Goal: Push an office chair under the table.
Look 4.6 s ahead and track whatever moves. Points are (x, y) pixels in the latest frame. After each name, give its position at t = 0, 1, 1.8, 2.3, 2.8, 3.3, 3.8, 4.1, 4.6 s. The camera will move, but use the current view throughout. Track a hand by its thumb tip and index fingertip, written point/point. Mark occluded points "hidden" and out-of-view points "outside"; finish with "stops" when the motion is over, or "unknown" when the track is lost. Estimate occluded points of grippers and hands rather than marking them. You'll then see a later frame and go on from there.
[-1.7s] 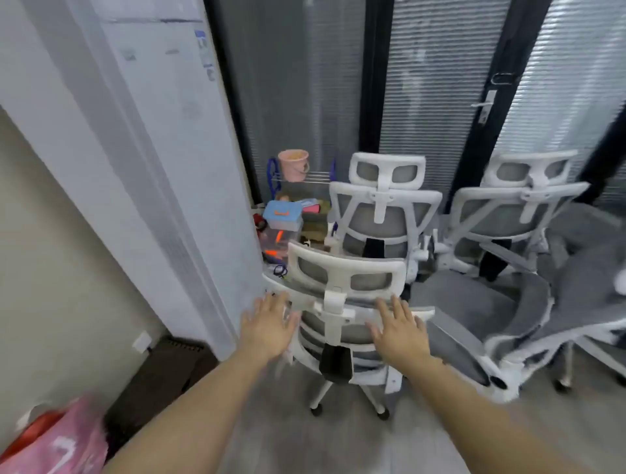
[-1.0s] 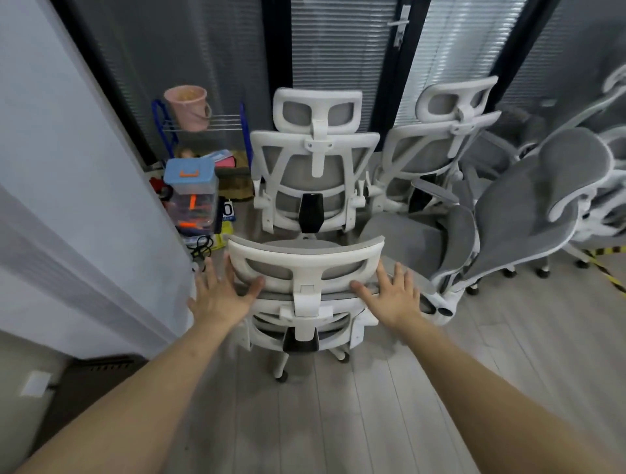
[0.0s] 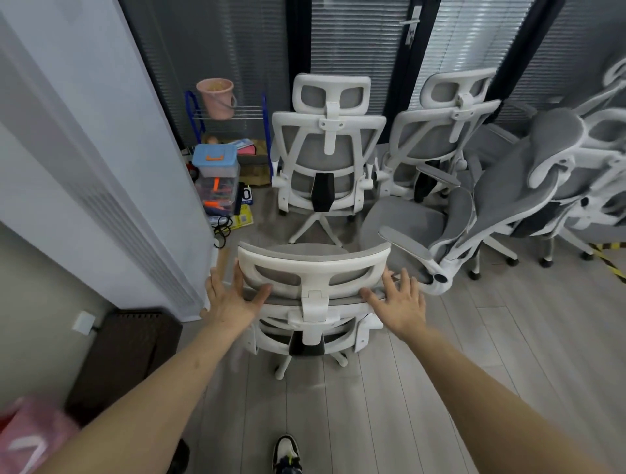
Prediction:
white office chair with grey mesh: (311, 311) outside outside outside hidden hidden hidden hidden hidden
left hand: (273, 285)/(236, 261) outside/(393, 425) outside outside unknown
right hand: (363, 287)/(384, 265) outside outside unknown

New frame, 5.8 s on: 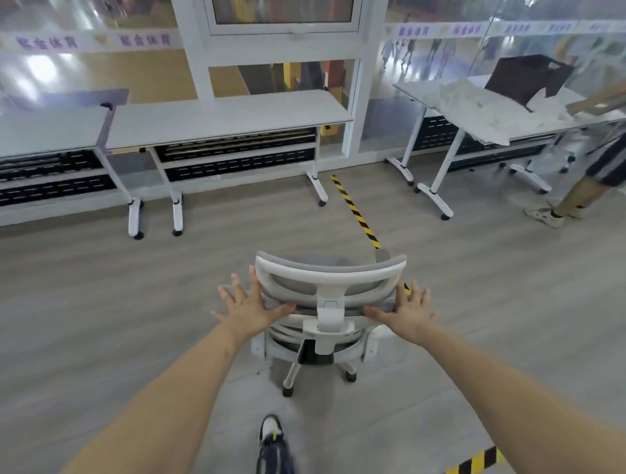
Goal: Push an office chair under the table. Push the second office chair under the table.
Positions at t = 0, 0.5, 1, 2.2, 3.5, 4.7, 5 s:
white office chair with grey mesh: (325, 321) (323, 213) (335, 161) (332, 136) hidden hidden hidden
left hand: (299, 305)/(254, 266) (305, 197)/(273, 175) (320, 147)/(291, 135) (354, 164)/(346, 163) unknown
right hand: (362, 305)/(401, 274) (351, 200)/(384, 191) (356, 147)/(380, 142) (398, 174)/(402, 176) unknown

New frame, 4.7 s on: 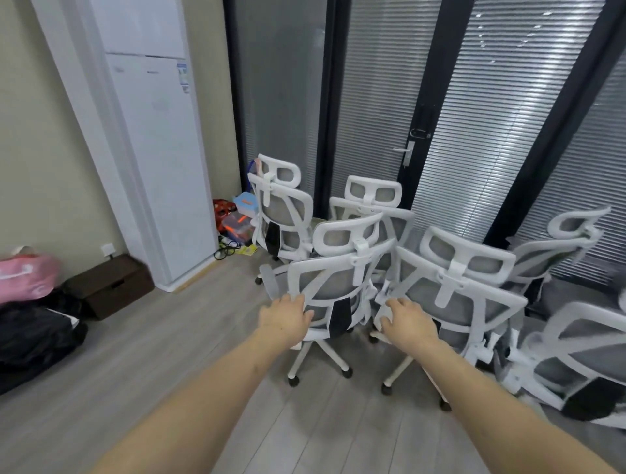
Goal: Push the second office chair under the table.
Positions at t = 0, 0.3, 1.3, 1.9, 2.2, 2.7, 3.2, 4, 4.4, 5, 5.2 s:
white office chair with grey mesh: (331, 288) (331, 288) (321, 291) (297, 289) (286, 298) (266, 331) (244, 367) (155, 458) outside outside outside
left hand: (309, 309)/(300, 302) (332, 268)/(323, 264) (327, 257)/(317, 247) (280, 254)/(274, 242) (255, 261)/(254, 248) (210, 300)/(217, 277) (145, 334)/(167, 305) (40, 361)/(103, 323) (25, 411)/(102, 360) outside outside
right hand: (384, 315)/(389, 307) (385, 268)/(386, 264) (366, 254)/(361, 242) (318, 255)/(320, 246) (296, 268)/(301, 256) (256, 314)/(267, 295) (175, 369)/(198, 349) (3, 454)/outside outside unknown

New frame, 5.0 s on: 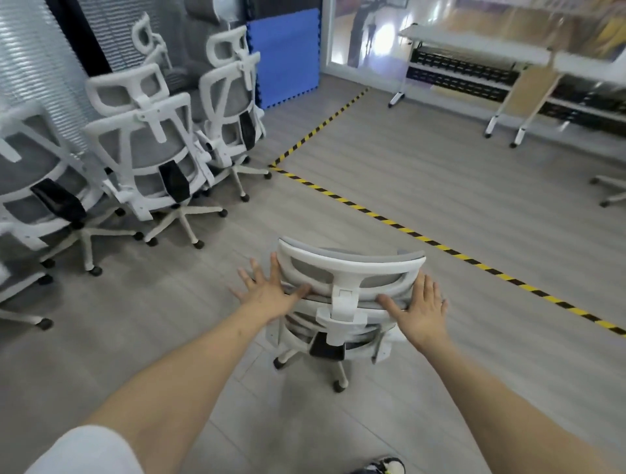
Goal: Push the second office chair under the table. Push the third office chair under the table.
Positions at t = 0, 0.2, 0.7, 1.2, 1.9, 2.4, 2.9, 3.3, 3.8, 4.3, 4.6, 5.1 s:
white office chair with grey mesh: (337, 315) (394, 287) (506, 230) (564, 177) (619, 131) outside (623, 78) outside outside outside outside outside
left hand: (311, 283)/(273, 256) (363, 261)/(323, 236) (467, 217)/(432, 191) (534, 172)/(503, 154) (589, 130)/(557, 118) (604, 104)/(572, 96) (603, 81)/(577, 77) (609, 69)/(587, 62) (621, 57)/(603, 49) (619, 52)/(606, 52) (621, 57)/(614, 54) outside
right hand: (382, 294)/(419, 271) (431, 278)/(465, 262) (534, 233)/(564, 226) (587, 195)/(623, 197) outside outside outside outside outside outside outside outside

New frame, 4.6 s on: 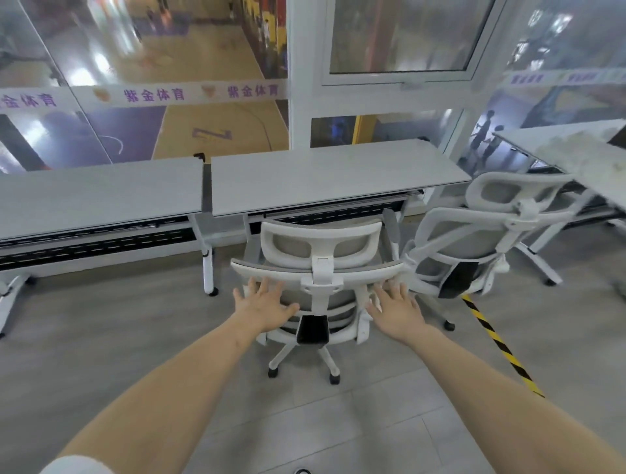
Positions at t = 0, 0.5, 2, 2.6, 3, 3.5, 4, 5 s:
left hand: (297, 304)/(280, 278) outside unknown
right hand: (370, 302)/(377, 283) outside unknown

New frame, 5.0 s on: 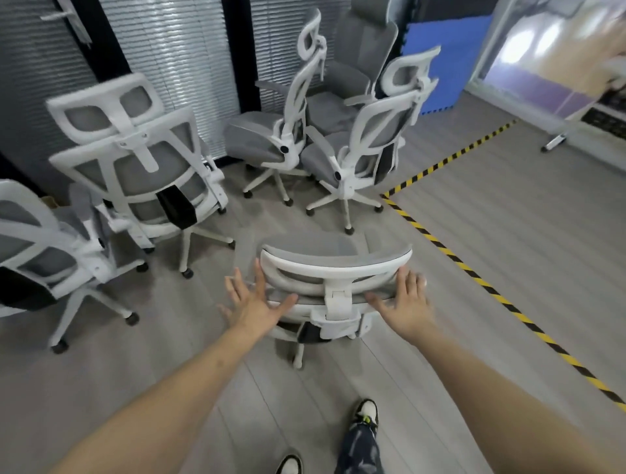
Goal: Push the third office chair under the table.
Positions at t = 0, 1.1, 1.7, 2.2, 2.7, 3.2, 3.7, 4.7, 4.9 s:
white office chair with grey mesh: (328, 301) (462, 367) (571, 356) outside outside outside outside outside outside
left hand: (299, 295)/(257, 260) (498, 333)/(454, 272) outside/(589, 271) outside outside outside outside outside outside
right hand: (368, 291)/(404, 263) (571, 389)/outside outside outside outside outside outside outside outside

